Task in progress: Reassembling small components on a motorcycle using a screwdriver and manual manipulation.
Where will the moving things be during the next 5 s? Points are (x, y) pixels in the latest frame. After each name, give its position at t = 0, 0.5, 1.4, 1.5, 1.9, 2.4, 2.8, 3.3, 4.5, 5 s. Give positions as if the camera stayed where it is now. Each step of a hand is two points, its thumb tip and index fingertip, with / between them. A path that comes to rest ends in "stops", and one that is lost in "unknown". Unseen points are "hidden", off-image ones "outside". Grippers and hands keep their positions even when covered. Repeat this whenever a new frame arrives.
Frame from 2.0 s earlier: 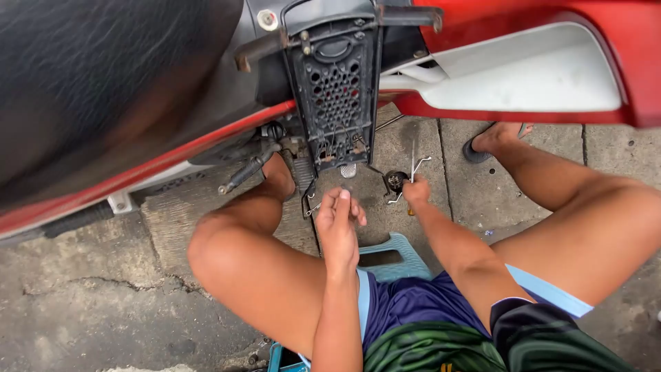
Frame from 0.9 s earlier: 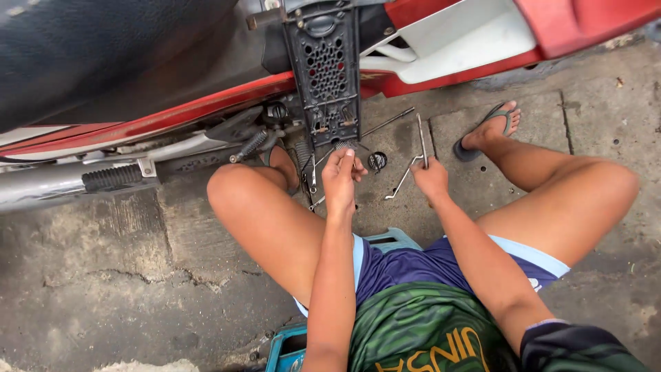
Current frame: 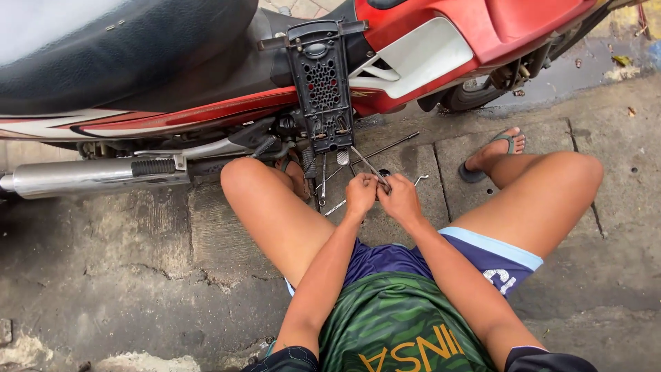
yellow-handled screwdriver: (378, 175) (400, 175) (400, 174) (400, 174) (398, 175) (400, 169) stops
small metal screw: hidden (383, 178) (378, 176) (378, 176) (377, 177) (379, 176) (380, 176) (377, 176) (329, 43) (327, 43)
left hand: (373, 177)/(375, 179) (378, 177)/(379, 174) (375, 179)/(373, 171) (375, 179)/(373, 171) (376, 179)/(375, 171) (377, 180)/(377, 171) (378, 179)/(379, 170) (374, 174)/(375, 169) (328, 49)/(324, 48) (324, 50)/(322, 48)
right hand: (380, 190)/(382, 186) (386, 181)/(387, 178) (383, 180)/(382, 174) (382, 180)/(383, 175) (380, 181)/(380, 176) (381, 178)/(383, 170) (382, 178)/(383, 172) (383, 179)/(382, 172) (390, 172)/(388, 168) (389, 173)/(387, 169)

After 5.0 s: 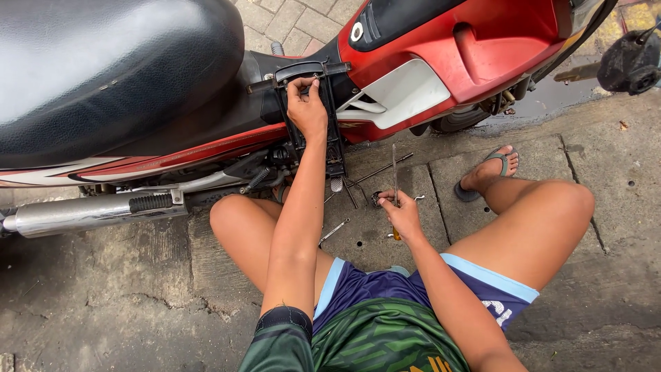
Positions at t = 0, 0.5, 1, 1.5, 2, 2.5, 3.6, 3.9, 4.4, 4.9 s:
yellow-handled screwdriver: (396, 192) (391, 190) (357, 131) (343, 99) (338, 100) (333, 104) (310, 89) (303, 82) (295, 78) (298, 76)
small metal screw: (315, 79) (311, 78) (311, 79) (313, 78) (312, 79) (312, 79) (278, 80) (266, 73) (258, 76) (260, 77)
left hand: (313, 85)/(311, 84) (309, 82)/(306, 82) (309, 84)/(306, 83) (311, 84)/(308, 85) (311, 86)/(308, 86) (311, 86)/(308, 86) (301, 118)/(302, 107) (304, 118)/(304, 103) (307, 120)/(306, 107) (304, 120)/(305, 112)
right hand: (382, 200)/(381, 196) (382, 206)/(392, 191) (369, 161)/(362, 140) (359, 120)/(349, 104) (352, 120)/(343, 104) (345, 121)/(336, 113) (339, 103)/(324, 92) (313, 88)/(320, 72) (311, 86)/(304, 53) (312, 80)/(310, 44)

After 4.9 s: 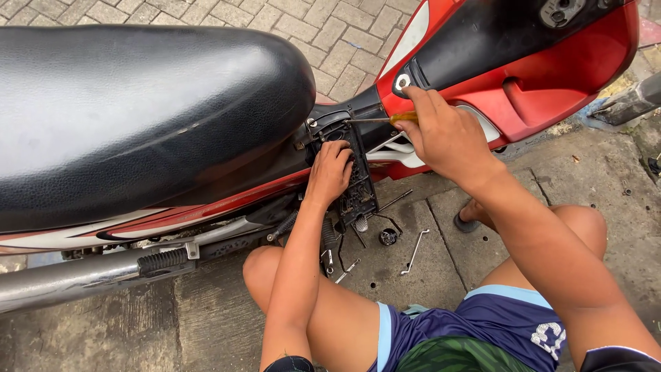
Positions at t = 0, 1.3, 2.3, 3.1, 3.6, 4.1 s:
right hand: (404, 123)/(407, 92) (405, 129)/(395, 92) (400, 133)/(394, 98) (401, 126)/(411, 98) (399, 123)/(401, 100) (404, 132)/(400, 112)

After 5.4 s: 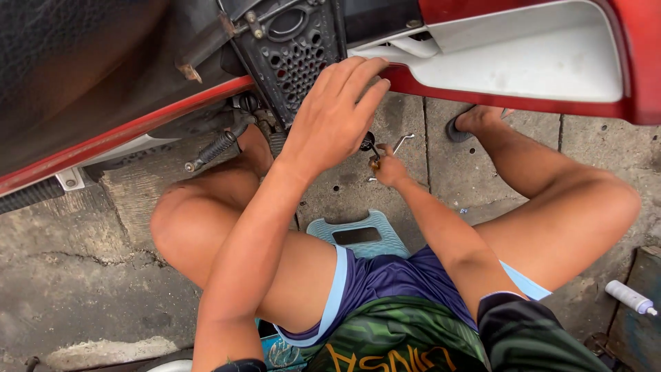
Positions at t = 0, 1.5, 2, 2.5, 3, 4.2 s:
yellow-handled screwdriver: (376, 162) (461, 183) (452, 250) (449, 248) (445, 235) (454, 217)
small black cup of screws: (367, 142) (433, 166) (400, 233) (375, 210) (392, 219) (379, 202)
left hand: (366, 90)/(379, 83) (334, 161)/(367, 174) (383, 212)/(373, 188) (361, 195)/(372, 181) (385, 203)/(391, 187) (367, 183)/(374, 175)
right hand: (376, 169)/(378, 169) (433, 181)/(433, 171) (407, 256)/(402, 253) (410, 243)/(410, 240) (402, 230)/(403, 228) (433, 208)/(436, 211)

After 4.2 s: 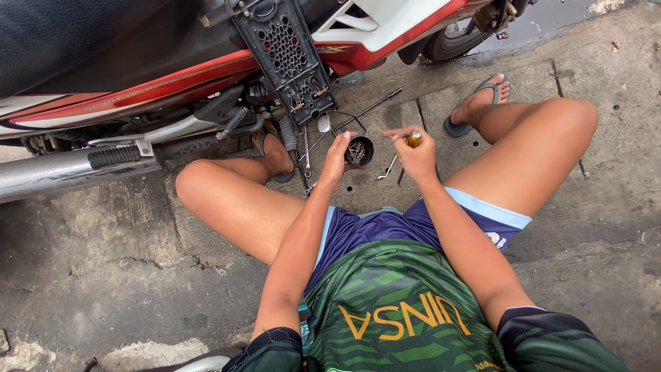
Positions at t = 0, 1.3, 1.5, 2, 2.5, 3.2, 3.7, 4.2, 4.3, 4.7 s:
yellow-handled screwdriver: (413, 143) (462, 299) (467, 288) (458, 267) (414, 150) (400, 149) (392, 155) (408, 136) (406, 135) (395, 149)
small black cup of screws: (358, 151) (353, 150) (353, 151) (354, 150) (351, 148) (356, 148) (365, 150) (389, 131) (389, 131) (381, 148)
left hand: (345, 134)/(355, 134) (340, 133)/(353, 134) (341, 133)/(354, 135) (342, 133)/(355, 134) (335, 133)/(350, 128) (343, 133)/(355, 128) (353, 135)/(362, 129) (344, 127)/(347, 125) (343, 125)/(349, 123) (342, 114)/(344, 109)
right hand: (395, 138)/(397, 138) outside outside outside (395, 139)/(385, 141) (386, 150)/(380, 145) (377, 156)/(380, 160) (401, 140)/(399, 145) (400, 138)/(399, 145) (388, 152)/(395, 156)

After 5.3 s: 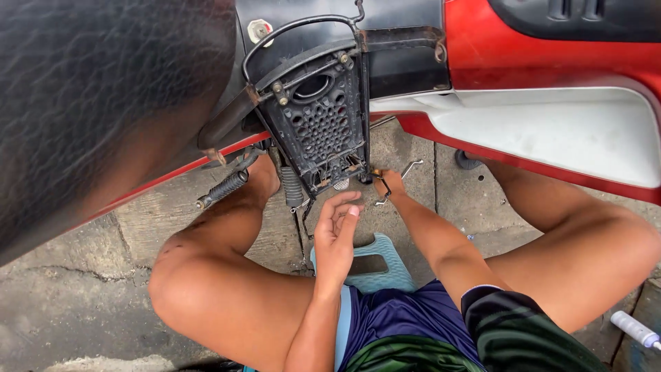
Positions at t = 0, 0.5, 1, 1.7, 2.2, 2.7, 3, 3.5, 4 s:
yellow-handled screwdriver: (380, 177) (385, 180) (426, 189) (445, 258) (432, 253) (422, 245) (411, 233) (417, 242) (434, 159)
small black cup of screws: (377, 176) (367, 163) stops
left hand: (352, 210)/(355, 194) (350, 213)/(358, 200) (346, 229)/(351, 214) (348, 229)/(345, 214) (334, 183)/(334, 164) (326, 89)/(344, 94) (321, 65)/(333, 71) (327, 71)/(340, 89) (318, 136)/(325, 121)
right hand: (374, 175)/(378, 183) (382, 181)/(386, 183) (419, 169)/(420, 164) (436, 240)/(435, 230) (417, 235)/(416, 225) (407, 231)/(403, 220) (394, 227)/(390, 217) (394, 235)/(388, 226) (398, 149)/(395, 138)

